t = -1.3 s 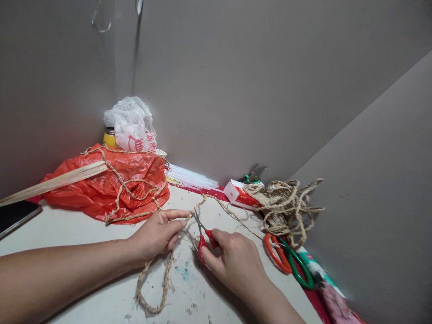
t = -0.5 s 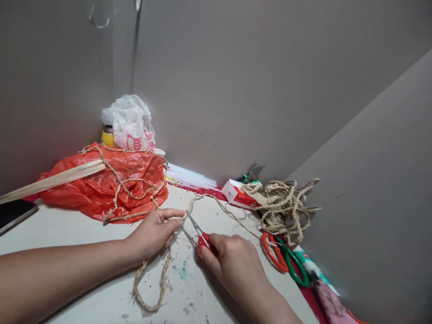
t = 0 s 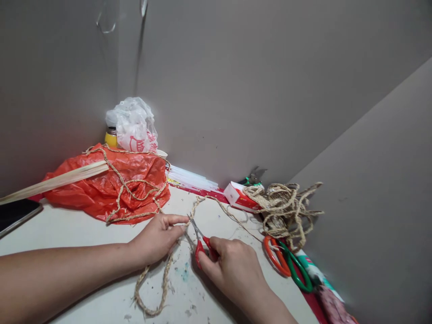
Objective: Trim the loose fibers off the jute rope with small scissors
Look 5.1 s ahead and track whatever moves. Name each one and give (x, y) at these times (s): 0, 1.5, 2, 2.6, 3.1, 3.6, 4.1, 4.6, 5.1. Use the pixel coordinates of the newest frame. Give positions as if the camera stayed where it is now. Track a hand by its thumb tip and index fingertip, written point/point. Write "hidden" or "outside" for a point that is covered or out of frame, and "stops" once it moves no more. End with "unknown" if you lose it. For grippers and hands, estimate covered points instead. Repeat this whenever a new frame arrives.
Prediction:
small red-handled scissors: (199, 237) (198, 239) (199, 236) (200, 238) (200, 239) (200, 237) (199, 237) (212, 229) (235, 222)
braided jute rope strand: (187, 224) (183, 218) (187, 218) (186, 221) (187, 218) (185, 218) (186, 220) (188, 215) (203, 235)
left hand: (186, 229)/(192, 223) (187, 224)/(183, 222) (188, 224)/(189, 222) (187, 224)/(191, 224) (188, 221)/(188, 222) (189, 221)/(189, 221) (190, 223)/(191, 224) (192, 219)/(194, 218) (202, 239)/(206, 239)
right hand: (204, 250)/(214, 263) (203, 250)/(209, 260) (204, 249)/(214, 262) (206, 250)/(216, 264) (206, 251)/(216, 266) (206, 248)/(216, 265) (205, 251)/(220, 267) (206, 235)/(220, 257) (223, 223)/(217, 230)

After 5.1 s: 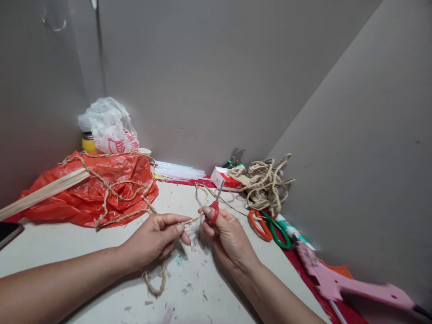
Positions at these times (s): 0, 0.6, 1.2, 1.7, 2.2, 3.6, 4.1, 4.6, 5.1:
small red-handled scissors: (216, 203) (224, 200) (218, 203) (186, 224) (184, 225) (183, 227) (184, 228) (197, 213) (210, 205)
braided jute rope strand: (190, 221) (195, 221) (196, 225) (174, 212) (173, 214) (173, 213) (174, 217) (181, 220) (188, 229)
left hand: (188, 225)/(194, 225) (189, 239)/(189, 230) (192, 232)/(197, 231) (174, 209)/(171, 214) (171, 214)/(169, 215) (173, 212)/(171, 215) (175, 214)/(172, 216) (181, 218)/(182, 220) (188, 226)/(195, 237)
right hand: (206, 207)/(202, 214) (211, 205)/(205, 211) (207, 205)/(204, 213) (193, 238)/(202, 245) (191, 238)/(199, 244) (191, 240)/(200, 253) (189, 239)/(202, 255) (190, 218)/(194, 236) (200, 209)/(199, 221)

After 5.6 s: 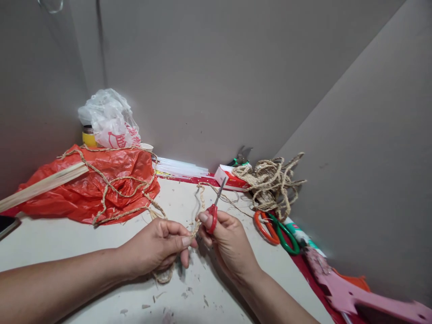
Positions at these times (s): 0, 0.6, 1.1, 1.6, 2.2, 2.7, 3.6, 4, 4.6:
small red-handled scissors: (214, 207) (216, 207) (202, 220) (188, 224) (190, 224) (190, 224) (206, 211) (201, 214) (209, 209)
braided jute rope strand: (194, 235) (192, 230) (179, 222) (173, 218) (173, 214) (173, 213) (178, 215) (188, 230) (191, 231)
left hand: (193, 237)/(195, 247) (190, 237)/(198, 241) (181, 222)/(185, 221) (175, 213)/(176, 211) (173, 213)/(175, 210) (173, 213)/(174, 209) (179, 217)/(180, 214) (187, 237)/(190, 234) (194, 239)/(187, 240)
right hand: (201, 214)/(200, 224) (202, 214)/(201, 224) (198, 230)/(210, 244) (194, 237)/(204, 243) (196, 233)/(203, 245) (195, 233)/(202, 244) (197, 214)/(202, 232) (193, 219)/(198, 235) (199, 215)/(201, 229)

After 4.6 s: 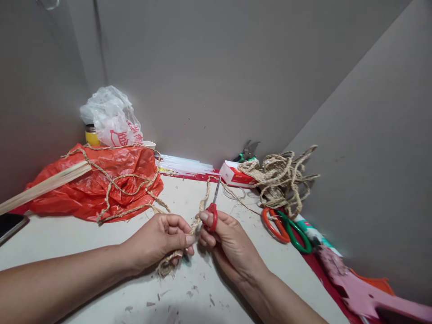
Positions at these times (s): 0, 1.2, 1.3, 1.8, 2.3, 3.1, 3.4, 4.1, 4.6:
small red-handled scissors: (213, 206) (193, 222) (194, 222) (194, 219) (191, 224) (192, 223) (192, 222) (191, 224) (194, 221)
braided jute rope strand: (195, 229) (179, 208) stops
left hand: (197, 238)/(191, 238) (182, 212)/(179, 208) (181, 211)/(179, 207) (180, 212)/(178, 204) (180, 213)/(177, 207) (182, 215)/(180, 209) (183, 217)/(180, 212) (184, 220)/(179, 211) (182, 216)/(178, 209)
right hand: (203, 212)/(206, 227) (200, 234)/(208, 240) (200, 233)/(207, 241) (200, 231)/(207, 241) (196, 234)/(206, 236) (198, 235)/(208, 236) (198, 234)/(208, 237) (198, 235)/(207, 238) (201, 230)/(206, 240)

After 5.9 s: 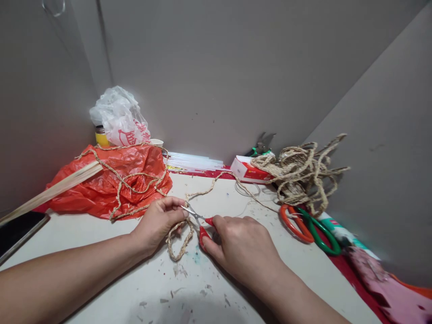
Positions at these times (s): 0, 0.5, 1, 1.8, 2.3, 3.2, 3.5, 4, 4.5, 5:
small red-handled scissors: (200, 221) (204, 220) (214, 207) (277, 165) (291, 146) (236, 176) (231, 177) (226, 178) (231, 171) (206, 217)
braided jute rope strand: (188, 206) (187, 205) (200, 208) (218, 186) (190, 184) (213, 191) (210, 200) (204, 198) (199, 189) (190, 193)
left hand: (193, 213)/(187, 208) (192, 213)/(186, 209) (200, 226)/(203, 211) (196, 217)/(195, 209) unknown
right hand: (208, 232)/(217, 233) (211, 229)/(217, 239) (203, 212)/(212, 229) (268, 155)/(257, 155) (281, 139)/(271, 154) (224, 174)/(224, 186) (223, 176)/(221, 189) (216, 180)/(217, 191) (222, 169)/(222, 187) (211, 230)/(221, 232)

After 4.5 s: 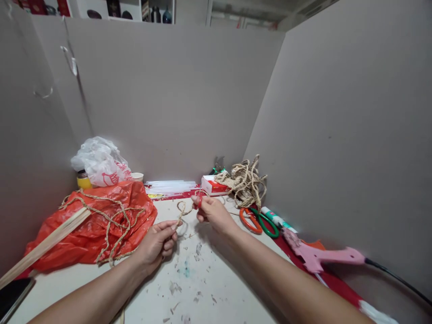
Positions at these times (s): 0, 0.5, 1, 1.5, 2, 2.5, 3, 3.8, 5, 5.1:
small red-handled scissors: (199, 197) (191, 237) (192, 235) (192, 237) (192, 238) (194, 231) (192, 233) (192, 236) stops
left hand: (178, 227)/(178, 226) (176, 226)/(176, 225) (175, 227)/(178, 222) (180, 229)/(181, 224) (181, 229)/(180, 224) (179, 226)/(181, 221) (182, 225)/(184, 223) (183, 225)/(186, 220) (187, 229)/(188, 223) (186, 229)/(188, 223)
right hand: (193, 197)/(196, 210) (197, 247)/(204, 246) (196, 246)/(204, 244) (196, 245)/(204, 245) (198, 245)/(205, 251) (199, 241)/(208, 247) (199, 243)/(207, 248) (197, 245)/(201, 245) (197, 246)/(205, 250) (198, 246)/(206, 251)

